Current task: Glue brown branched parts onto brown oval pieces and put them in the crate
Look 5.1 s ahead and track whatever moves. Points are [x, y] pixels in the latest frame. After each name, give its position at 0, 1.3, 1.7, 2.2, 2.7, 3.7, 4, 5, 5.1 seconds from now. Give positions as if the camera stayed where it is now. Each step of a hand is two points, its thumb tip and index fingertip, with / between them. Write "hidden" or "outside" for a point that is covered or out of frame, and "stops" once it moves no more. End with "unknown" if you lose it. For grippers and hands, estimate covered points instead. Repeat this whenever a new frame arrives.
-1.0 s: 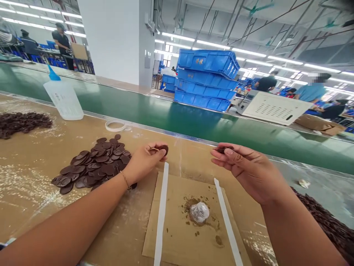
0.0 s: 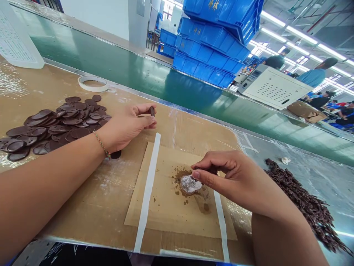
brown oval piece: [152, 112] [162, 116] [179, 131] [178, 132] [179, 132] [201, 152] stops
brown branched part: [193, 175] [196, 172] [217, 163] [200, 175] [197, 173] [215, 150] [209, 151] [202, 153] [203, 153]
left hand: [159, 118]/[162, 113] [169, 128]/[165, 113] [184, 141]/[184, 126] [184, 142]/[184, 127] [185, 142]/[184, 127] [205, 163]/[215, 143] [209, 165]/[216, 145] [212, 160]/[210, 154] [215, 161]/[211, 159]
right hand: [193, 172]/[193, 178] [197, 174]/[197, 181] [216, 156]/[210, 164] [201, 174]/[201, 184] [197, 172]/[195, 180] [215, 146]/[214, 146] [211, 148]/[208, 151] [203, 147]/[201, 158] [203, 149]/[201, 159]

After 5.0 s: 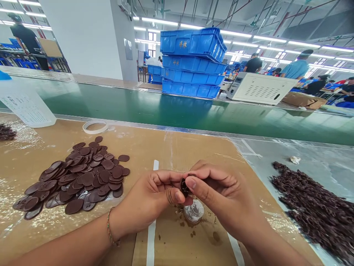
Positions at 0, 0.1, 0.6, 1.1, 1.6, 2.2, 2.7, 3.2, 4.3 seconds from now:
left hand: [195, 193]/[196, 183] [197, 194]/[199, 188] [196, 193]/[199, 190] [195, 192]/[197, 191] [194, 193]/[197, 194] [194, 193]/[199, 191] [196, 192]/[197, 195] [196, 192]/[199, 188] [195, 192]/[199, 186]

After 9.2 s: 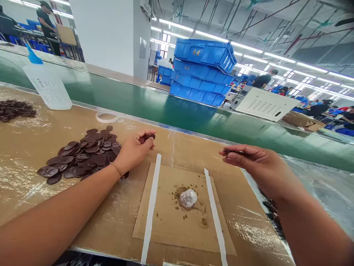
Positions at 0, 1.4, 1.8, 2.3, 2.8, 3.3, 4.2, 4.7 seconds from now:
brown oval piece: [150, 137] hidden [158, 140] [162, 144] [163, 147] [171, 153] [178, 160] [185, 171]
brown branched part: [227, 151] [190, 190] [192, 190] [191, 190] [190, 195] [196, 185] [205, 169] [198, 166]
left hand: [156, 138]/[156, 134] [153, 140]/[156, 136] [160, 144]/[165, 136] [165, 150]/[167, 141] [168, 153]/[166, 143] [175, 160]/[174, 148] [184, 167]/[182, 153] [192, 179]/[189, 161]
right hand: [225, 153]/[222, 151] [190, 191]/[197, 194] [192, 190]/[197, 193] [193, 194]/[201, 199] [193, 198]/[196, 206] [198, 182]/[199, 184] [205, 168]/[207, 167] [203, 164]/[201, 164]

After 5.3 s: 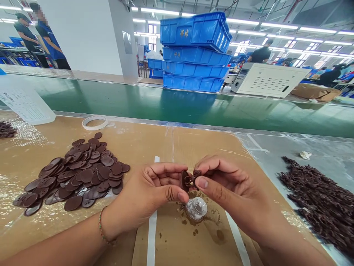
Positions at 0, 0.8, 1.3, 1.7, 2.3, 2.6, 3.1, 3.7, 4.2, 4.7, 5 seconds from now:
brown oval piece: [185, 181] [183, 183] [181, 190] stops
brown branched part: [193, 178] [188, 180] [186, 184] stops
left hand: [196, 195]/[190, 169] [193, 190]/[189, 175] [193, 191]/[181, 182] [189, 196]/[179, 185] [188, 198]/[181, 186] [186, 195]/[182, 182] [185, 198]/[182, 185] [185, 200]/[182, 187] [187, 199]/[183, 182] stops
right hand: [196, 179]/[199, 178] [187, 180]/[201, 188] [187, 183]/[200, 191] [186, 183]/[199, 192] [185, 186]/[201, 195] [186, 184]/[200, 193] [185, 184]/[201, 192] [188, 184]/[203, 195] [187, 185]/[202, 194] [186, 185]/[201, 195] [182, 192]/[201, 192]

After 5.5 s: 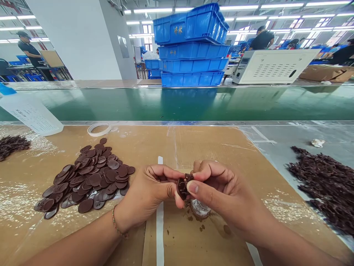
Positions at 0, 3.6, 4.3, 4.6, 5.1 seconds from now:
brown oval piece: hidden [127, 138] [150, 133] [155, 142] [150, 138]
brown branched part: hidden [331, 133] [240, 130] [226, 153] [202, 193]
left hand: [190, 193]/[185, 180] [125, 137]/[128, 139] [150, 130]/[148, 130] [156, 140]/[156, 140] [150, 139]/[145, 130]
right hand: [181, 190]/[201, 189] [313, 131]/[309, 134] [238, 131]/[237, 128] [226, 158]/[221, 148] [205, 195]/[194, 188]

